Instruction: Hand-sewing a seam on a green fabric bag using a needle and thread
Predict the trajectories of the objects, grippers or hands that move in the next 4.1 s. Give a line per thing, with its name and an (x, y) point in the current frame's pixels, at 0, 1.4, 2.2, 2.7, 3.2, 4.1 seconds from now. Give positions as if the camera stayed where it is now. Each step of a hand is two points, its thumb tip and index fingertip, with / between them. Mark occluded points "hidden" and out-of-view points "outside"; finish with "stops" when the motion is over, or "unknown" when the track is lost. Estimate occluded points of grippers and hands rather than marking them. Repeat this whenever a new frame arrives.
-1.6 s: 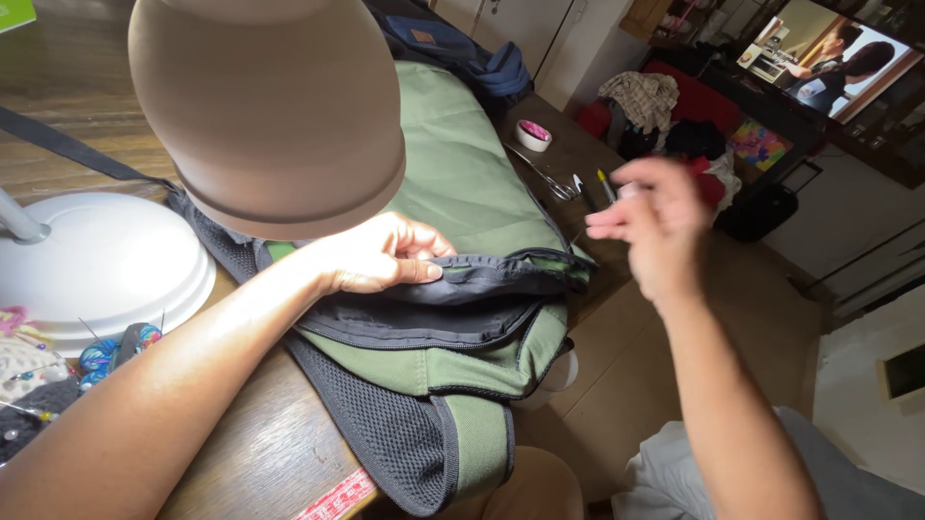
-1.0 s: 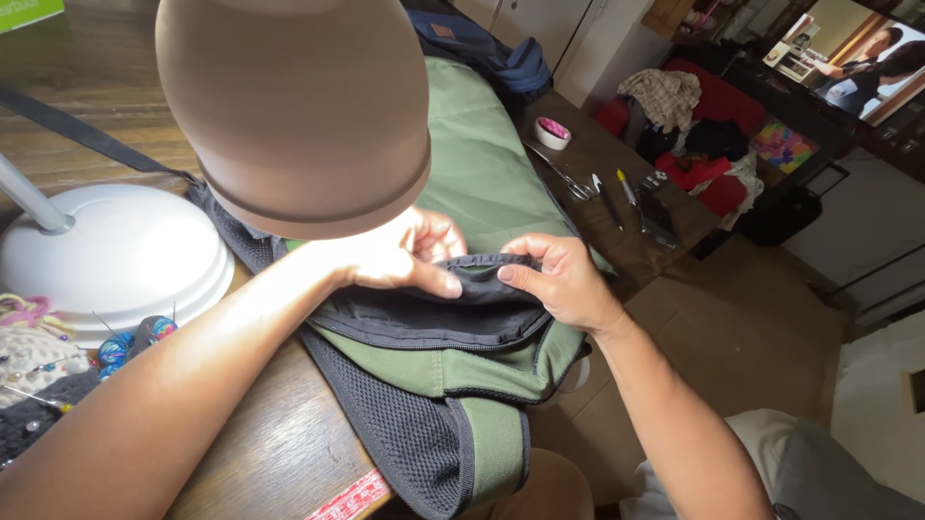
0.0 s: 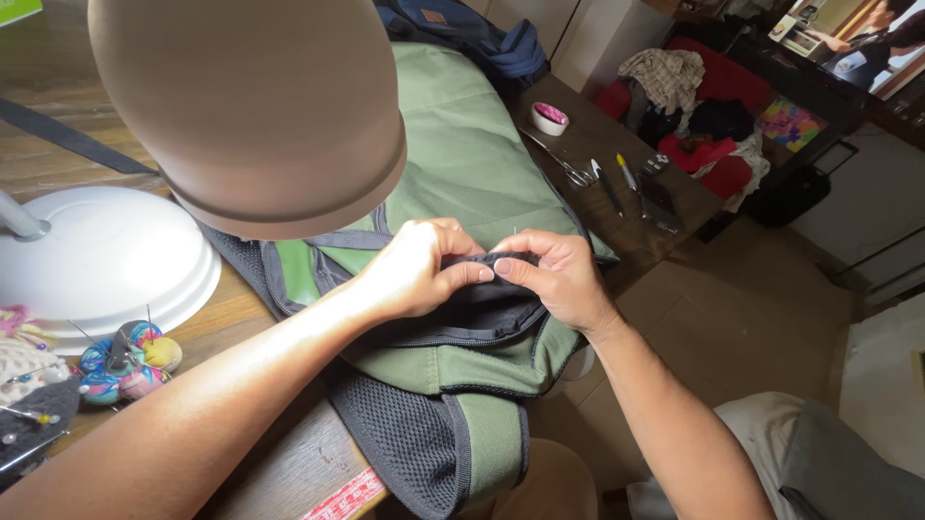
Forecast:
sewing needle with thread: (515, 233) (494, 275) (499, 260) (493, 263) (494, 255) (501, 250)
right hand: (492, 266)/(490, 252) (497, 278)/(499, 278) (512, 251)/(499, 252) (500, 270)/(497, 274) (503, 262)/(497, 262) (507, 271)/(501, 270)

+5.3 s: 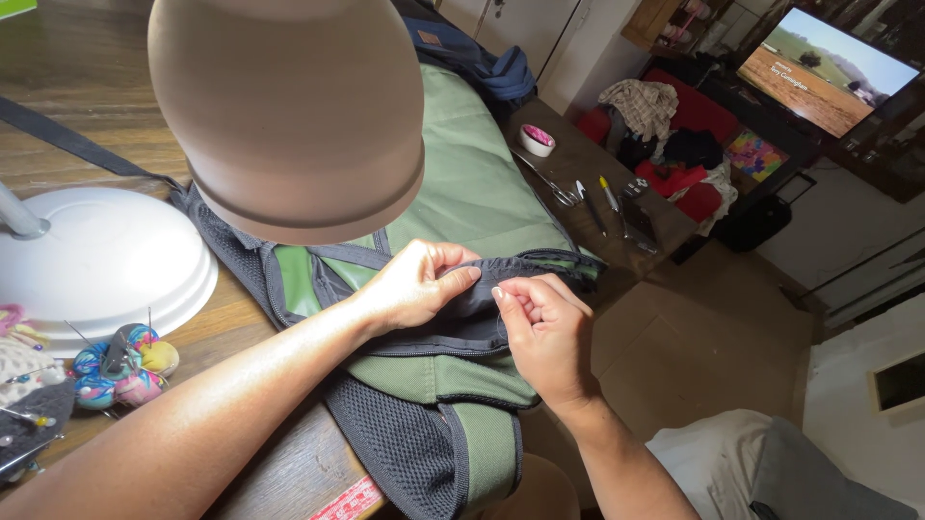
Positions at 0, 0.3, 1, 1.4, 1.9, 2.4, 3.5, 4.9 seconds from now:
left hand: (475, 272)/(486, 280) (475, 274)/(487, 279) (479, 279)/(491, 286) (481, 280)/(491, 287) (482, 281)/(494, 284) (479, 281)/(491, 286) (485, 283)/(490, 278) (487, 288)/(490, 280)
right hand: (500, 289)/(500, 291) (496, 288)/(497, 291) (489, 286)/(492, 285) (487, 284)/(492, 283) (488, 286)/(492, 284) (485, 283)/(494, 281) (511, 204)/(506, 208) (496, 292)/(498, 292)

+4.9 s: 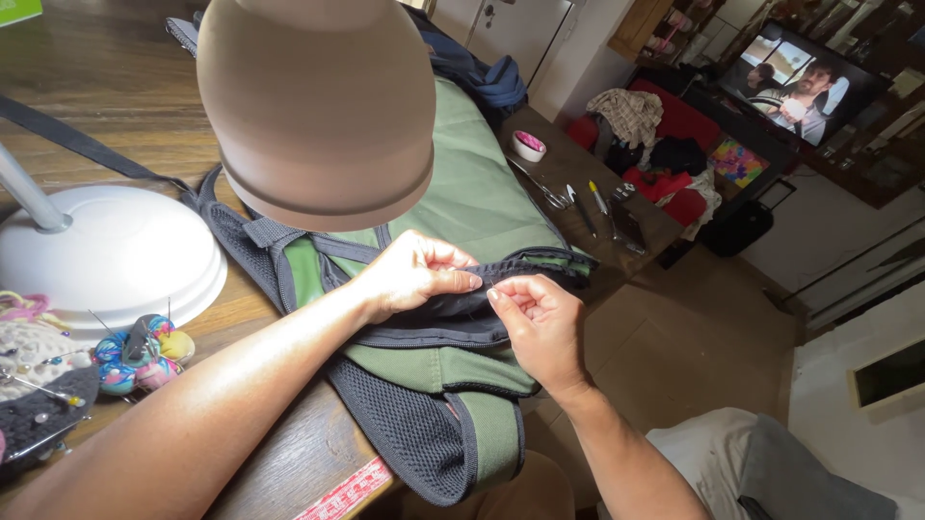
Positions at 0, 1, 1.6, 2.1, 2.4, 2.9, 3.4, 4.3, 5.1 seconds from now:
green fabric backpack: (445, 309) (447, 309) (445, 307) (445, 309) (438, 311) (419, 316) (443, 307) stops
sewing needle with thread: (488, 287) (491, 284) (491, 280) (477, 262) hidden hidden hidden (494, 285) (493, 278)
right hand: (493, 290)/(495, 290) (493, 285)/(498, 283) (486, 287)/(497, 278) (473, 262)/(479, 265) (459, 253)/(468, 248) (427, 270)/(443, 280) (378, 360)/(344, 366) (500, 286)/(497, 288) (498, 278)/(498, 277)

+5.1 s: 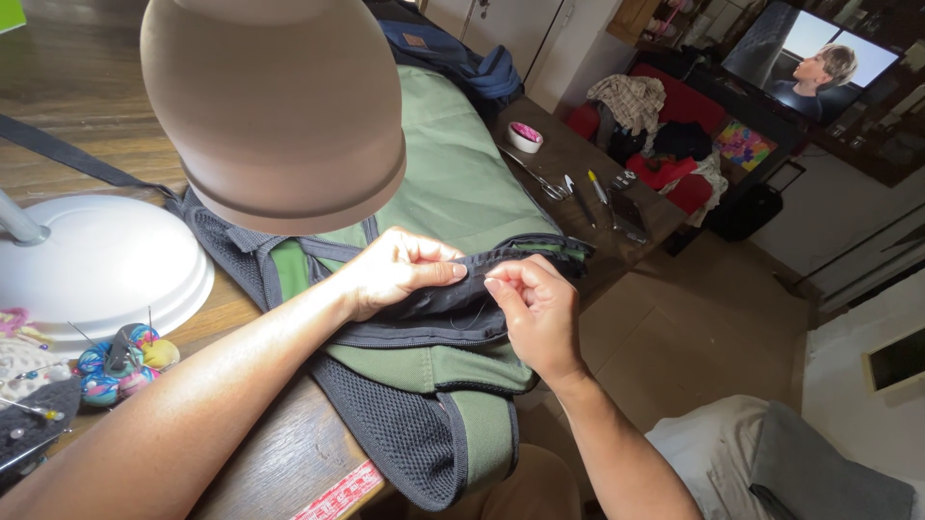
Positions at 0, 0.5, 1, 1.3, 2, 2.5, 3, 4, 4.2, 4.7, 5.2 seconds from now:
green fabric backpack: (432, 305) (433, 305) (435, 305) (434, 307) (433, 305) (433, 305) (434, 307) (436, 312) (423, 315) (437, 312) (382, 337)
right hand: (489, 275)/(489, 274) (488, 279)/(487, 278) (485, 276)/(483, 275) (482, 275)/(484, 273) (481, 277)/(485, 275) (485, 280)/(485, 279) (472, 274)/(481, 268) (466, 262)/(475, 276) (438, 270)/(444, 260) (469, 267)/(469, 272) (390, 281)/(396, 293)

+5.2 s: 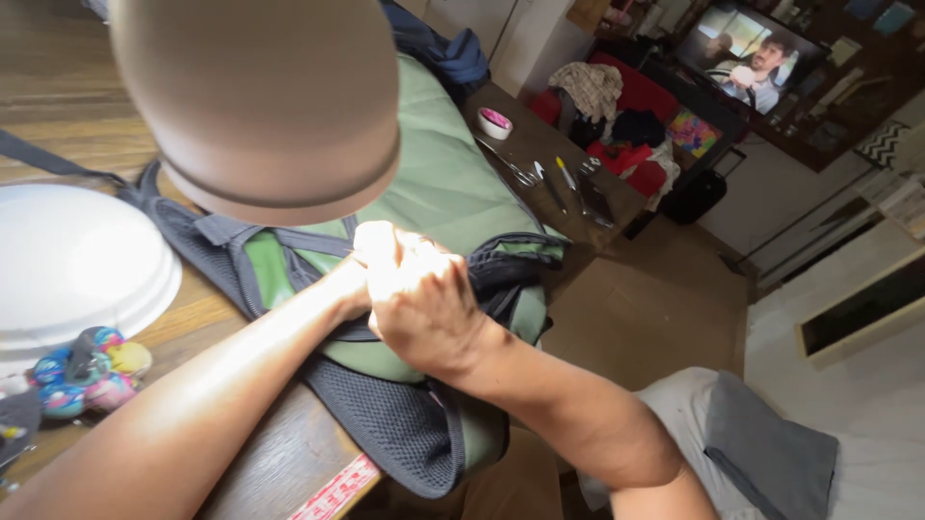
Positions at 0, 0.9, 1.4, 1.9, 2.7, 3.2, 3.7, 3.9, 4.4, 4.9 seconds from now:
green fabric backpack: (364, 324) (414, 304) (438, 304) stops
sewing needle with thread: hidden (488, 230) (520, 280) (563, 348) (490, 272) stops
left hand: (459, 254)/(453, 268) (454, 293)/(461, 281) (475, 284)/(484, 279) (473, 273)/(487, 271) (475, 271)/(487, 263) stops
right hand: (376, 266)/(383, 279) (495, 228)/(495, 234) (536, 228)/(529, 236) (602, 341)/(608, 341) (497, 279)/(495, 280) (497, 280)/(494, 280) (496, 281)/(493, 281) (496, 281)/(493, 281) (492, 278)/(490, 275) (488, 272)/(499, 266)

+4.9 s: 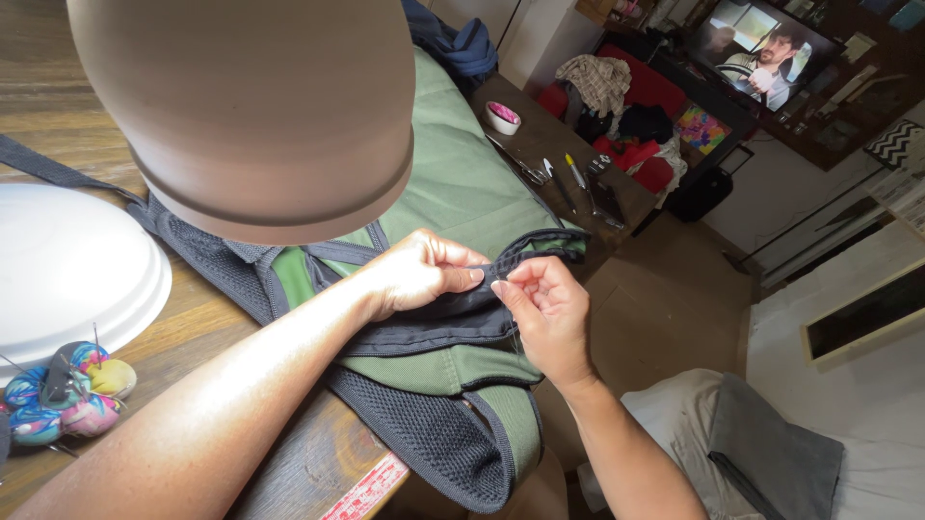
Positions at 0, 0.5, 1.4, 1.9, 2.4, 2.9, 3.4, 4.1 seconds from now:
sewing needle with thread: (499, 279) (502, 280) (494, 269) (537, 278) (581, 287) (627, 296) (498, 286) (498, 288)
right hand: (499, 282)/(511, 276) (497, 287)/(504, 273) (504, 278)/(490, 264) (450, 265)/(459, 275) (373, 426)/(344, 421) (648, 275)/(647, 277) (504, 293)/(504, 293) (506, 295)/(504, 295)

